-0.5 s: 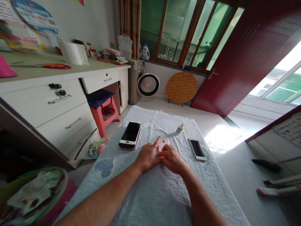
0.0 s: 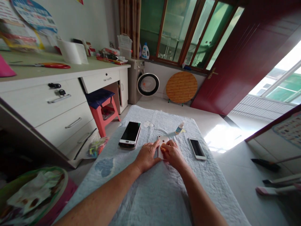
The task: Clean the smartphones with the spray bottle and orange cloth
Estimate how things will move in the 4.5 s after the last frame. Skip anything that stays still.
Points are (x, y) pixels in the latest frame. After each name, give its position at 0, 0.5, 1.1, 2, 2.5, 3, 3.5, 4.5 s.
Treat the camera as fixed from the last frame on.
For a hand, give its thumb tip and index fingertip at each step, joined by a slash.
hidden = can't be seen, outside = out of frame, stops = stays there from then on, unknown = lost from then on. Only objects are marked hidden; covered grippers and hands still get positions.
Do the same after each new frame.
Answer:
orange cloth: (163, 149) (166, 156) (169, 147) (172, 164) (165, 160) (166, 160) (162, 160) (158, 150)
left hand: (160, 158)/(161, 141) (160, 158)/(161, 144) (160, 159)/(161, 145) (161, 160)/(161, 152) (159, 156)/(162, 152) (159, 154)/(162, 152) (159, 153)/(162, 152) (162, 158)/(159, 136)
right hand: (163, 149)/(161, 151) (168, 157)/(165, 161) (170, 146)/(169, 149) (172, 163)/(171, 169) (166, 160)/(164, 162) (166, 159)/(165, 161) (162, 158)/(161, 160) (158, 150)/(156, 150)

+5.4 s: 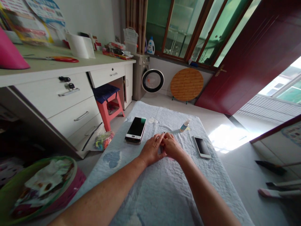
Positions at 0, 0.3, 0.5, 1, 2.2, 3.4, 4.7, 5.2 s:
orange cloth: (163, 145) (163, 151) (163, 151) (167, 133) (169, 138) (185, 141) (190, 146) (190, 146)
left hand: (165, 154)/(166, 135) (163, 153)/(165, 134) (164, 153)/(165, 134) (167, 155)/(166, 143) (168, 155)/(168, 145) (166, 154)/(166, 144) (168, 158)/(167, 151) (171, 159)/(174, 151)
right hand: (162, 144)/(160, 146) (162, 151)/(160, 154) (164, 152)/(160, 155) (168, 134)/(165, 135) (168, 139)/(166, 141) (185, 144)/(182, 140) (173, 147)/(173, 139) (176, 143)/(175, 137)

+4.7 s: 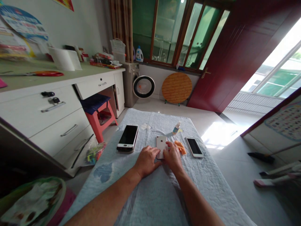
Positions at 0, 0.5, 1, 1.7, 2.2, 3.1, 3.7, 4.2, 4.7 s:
rose-gold smartphone with white front: (162, 147) (165, 145) (161, 147) (162, 149) (185, 139) (195, 145) stops
left hand: (162, 163)/(160, 156) (165, 164)/(167, 155) (157, 153)/(161, 147) (153, 152)/(159, 146) (153, 150)/(156, 143) (154, 153)/(157, 146) (154, 151)/(158, 145) (139, 134)/(137, 124) (135, 138)/(127, 128)
right hand: (166, 151)/(166, 143) (168, 147)/(167, 141) (161, 154)/(157, 144) (160, 153)/(163, 144) (182, 142)/(188, 133) (191, 147)/(197, 141) (191, 145)/(197, 138) (173, 147)/(175, 144) (175, 148)/(175, 143)

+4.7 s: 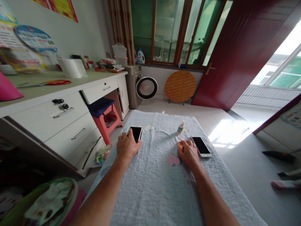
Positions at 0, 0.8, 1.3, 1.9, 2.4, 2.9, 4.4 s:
orange cloth: (181, 146) (182, 147) (180, 145) (177, 147) (175, 145) (170, 147) (163, 156)
white smartphone with black screen: (134, 136) (139, 133) (160, 148) (159, 153) (166, 154) (167, 153) (167, 151)
left hand: (139, 140)/(130, 130) (142, 138)/(135, 123) (161, 154)/(158, 140) (163, 166)/(159, 146) (167, 169)/(165, 147) (171, 167)/(164, 149) (169, 162)/(164, 151)
right hand: (180, 148)/(180, 143) (181, 149)/(180, 144) (181, 147)/(180, 143) (179, 147)/(176, 148) (174, 146)/(173, 141) (169, 149)/(167, 148) (165, 157)/(162, 156)

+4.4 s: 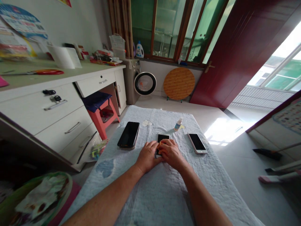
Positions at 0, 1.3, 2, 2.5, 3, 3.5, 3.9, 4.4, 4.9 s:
orange cloth: (160, 151) (166, 153) (165, 136) (160, 134) (163, 134) (158, 138) (162, 140) (167, 144) (159, 149)
left hand: (165, 158)/(161, 147) (165, 158)/(161, 146) (167, 159)/(163, 147) (166, 159)/(162, 148) (166, 160)/(162, 148) (165, 159)/(160, 141) (162, 158)/(159, 139) (166, 160)/(161, 145) (164, 159)/(160, 141)
right hand: (162, 152)/(158, 151) (167, 155)/(164, 158) (167, 135)/(164, 136) (162, 134)/(160, 135) (164, 134)/(162, 135) (159, 140)/(157, 143) (159, 154)/(159, 159) (168, 147)/(165, 149) (162, 151)/(159, 152)

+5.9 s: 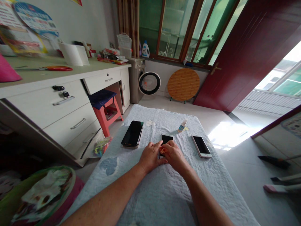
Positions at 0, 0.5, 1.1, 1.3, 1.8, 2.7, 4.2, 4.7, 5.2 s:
orange cloth: (162, 152) (168, 149) (161, 151) (164, 153) (171, 157) (172, 158) (168, 142) (168, 148) (171, 139)
right hand: (165, 151)/(161, 152) (172, 149)/(167, 150) (163, 150)/(161, 153) (162, 151)/(160, 154) (174, 159)/(169, 163) (176, 159)/(170, 162) (170, 147)/(167, 144) (169, 149)/(167, 154) (172, 139)/(169, 142)

